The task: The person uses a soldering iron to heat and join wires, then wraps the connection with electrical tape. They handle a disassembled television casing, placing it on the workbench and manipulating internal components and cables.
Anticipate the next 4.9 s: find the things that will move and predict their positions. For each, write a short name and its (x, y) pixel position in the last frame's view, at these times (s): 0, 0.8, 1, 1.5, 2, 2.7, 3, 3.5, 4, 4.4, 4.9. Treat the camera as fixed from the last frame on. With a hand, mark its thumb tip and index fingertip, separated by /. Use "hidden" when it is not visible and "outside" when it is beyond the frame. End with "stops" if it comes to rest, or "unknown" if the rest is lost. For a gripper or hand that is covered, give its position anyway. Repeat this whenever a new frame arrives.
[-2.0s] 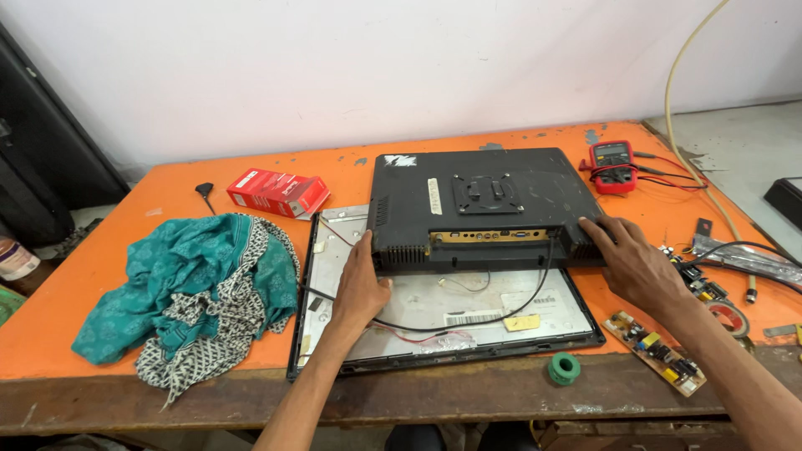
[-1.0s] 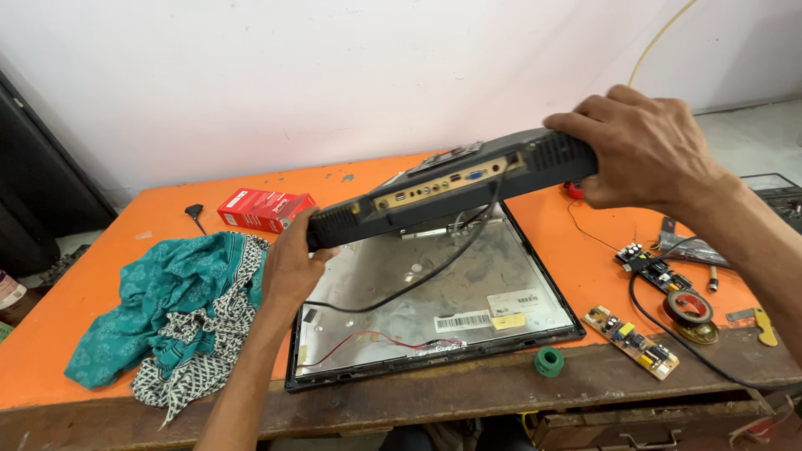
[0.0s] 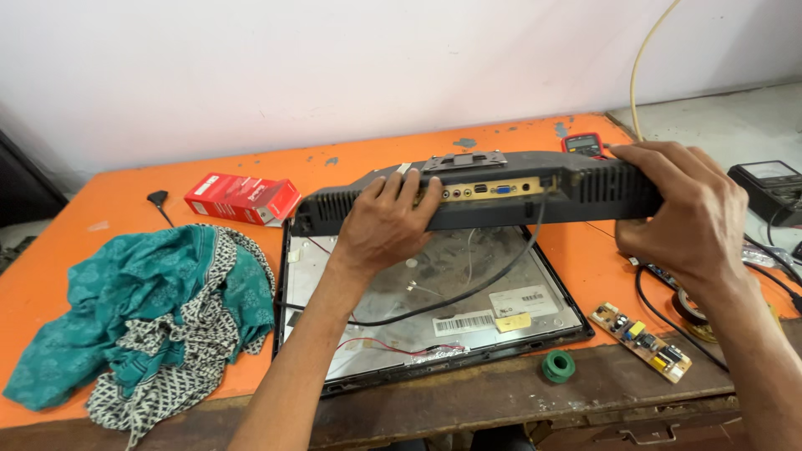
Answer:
black plastic television back casing: (482, 190) (474, 186) (478, 191) (480, 190) (487, 197) (490, 197) (486, 197) (492, 190) (479, 217) (495, 217) (517, 183)
left hand: (428, 218)/(429, 180) (434, 200)/(431, 172) (439, 192)/(439, 173) (436, 196)/(438, 174) (448, 220)/(443, 178) (448, 228)/(444, 180) (449, 227)/(443, 179) (453, 223)/(442, 178) (450, 251)/(432, 197) (459, 264)/(451, 211) (470, 273)/(447, 205)
right hand: (636, 207)/(623, 152) (441, 241)/(444, 221) (431, 228)/(449, 199) (441, 212)/(466, 192) (441, 212)/(466, 193) (437, 213)/(466, 197) (439, 214)/(469, 201) (442, 244)/(457, 220) (731, 221)/(655, 227) (652, 182)/(624, 201) (678, 83)/(667, 90)

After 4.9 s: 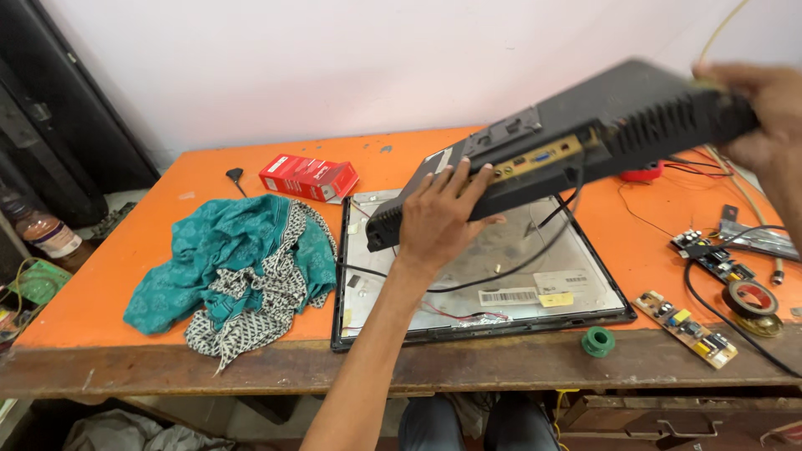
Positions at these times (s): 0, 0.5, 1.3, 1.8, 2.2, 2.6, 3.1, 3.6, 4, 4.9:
black plastic television back casing: (551, 150) (513, 86) (447, 166) (421, 213) (421, 218) (439, 208) (429, 213) stops
black cable with white connector: (558, 210) (558, 210) (558, 210) (558, 210) (558, 210) (488, 219) (410, 228) (433, 248) (421, 240) (452, 279)
left hand: (504, 226)/(487, 165) (522, 212)/(451, 129) (503, 271)/(492, 256) (459, 339)/(451, 316) unknown
right hand: (711, 61)/(700, 69) outside (337, 263)/(300, 176) (307, 317)/(261, 243) (304, 350)/(269, 283) (290, 329)/(281, 281) (312, 366)/(298, 313) (470, 270)/(468, 242) (436, 250)/(433, 226) (467, 284)/(462, 269)

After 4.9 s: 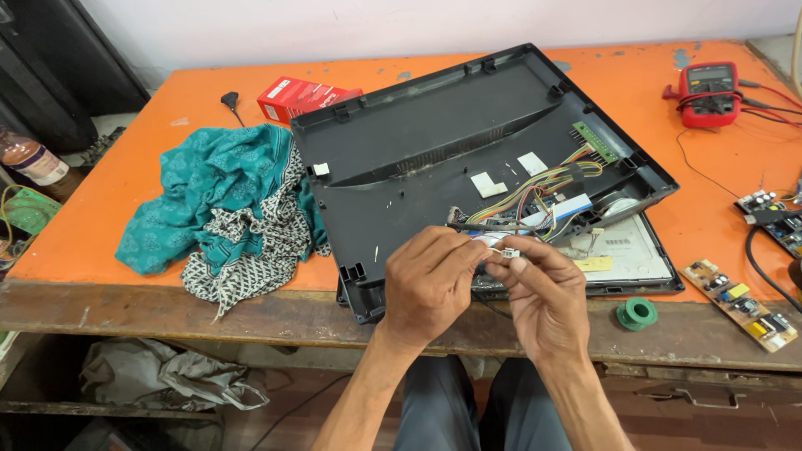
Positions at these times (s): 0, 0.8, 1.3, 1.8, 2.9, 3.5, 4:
black cable with white connector: (497, 251) (492, 248) (504, 249) (513, 250) (532, 250) (555, 246) (594, 253)
left hand: (479, 253)/(481, 243) (481, 253)/(481, 244) (477, 249)/(484, 241) (499, 251)/(497, 247) (524, 265)/(519, 270) (526, 263)/(534, 251) (518, 268)/(540, 252)
right hand: (515, 259)/(512, 241) (510, 257)/(506, 239) (524, 252)/(523, 241) (526, 257)/(524, 241) (537, 252)/(534, 239) (542, 259)/(541, 241) (557, 257)/(555, 242)

